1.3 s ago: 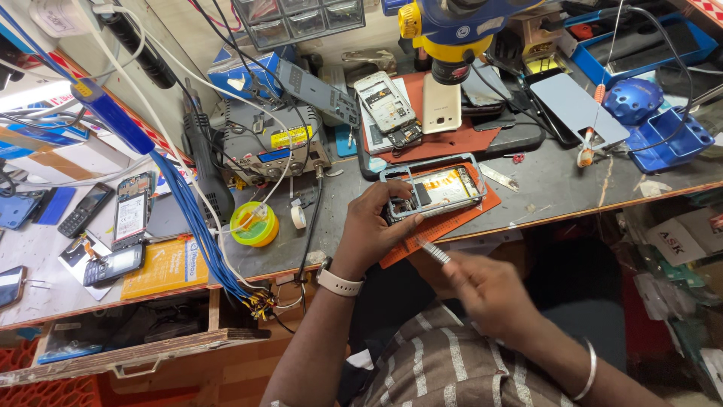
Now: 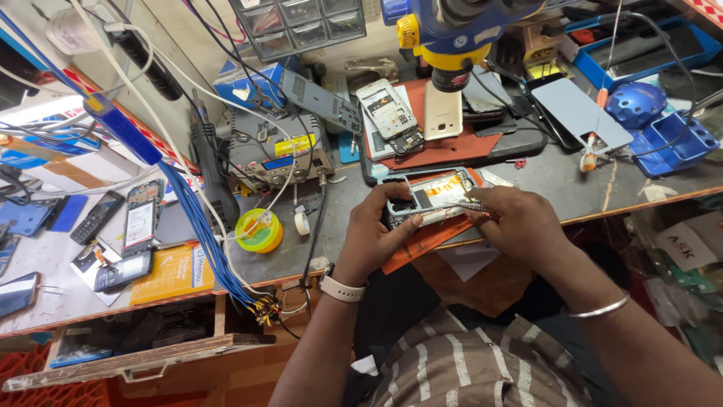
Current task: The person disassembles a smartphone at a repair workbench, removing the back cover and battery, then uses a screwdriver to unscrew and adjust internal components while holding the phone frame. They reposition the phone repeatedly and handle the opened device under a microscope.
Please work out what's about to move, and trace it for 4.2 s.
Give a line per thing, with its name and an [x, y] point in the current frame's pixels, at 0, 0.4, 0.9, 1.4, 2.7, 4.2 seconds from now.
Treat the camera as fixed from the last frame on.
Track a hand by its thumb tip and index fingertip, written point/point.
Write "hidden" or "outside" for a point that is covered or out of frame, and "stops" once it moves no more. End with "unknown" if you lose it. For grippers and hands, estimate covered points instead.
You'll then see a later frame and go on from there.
opened smartphone body: [432, 198] [431, 200] [432, 199] [415, 198] [432, 166] [434, 179]
light blue phone midframe: [430, 190] [440, 175] [493, 158] stops
silver precision screwdriver: [465, 205] [475, 197] [524, 170] [511, 188] [518, 175] [518, 175]
left hand: [420, 218]/[406, 188] [419, 220]/[392, 163] [422, 228]/[411, 194] [408, 215]/[386, 201] [387, 125]/[425, 126] [433, 149]/[434, 144]
right hand: [478, 216]/[471, 193] [489, 201]/[479, 188] [527, 176]/[532, 159] [524, 198]/[525, 186] [440, 199]/[460, 152] [454, 188]/[457, 174]

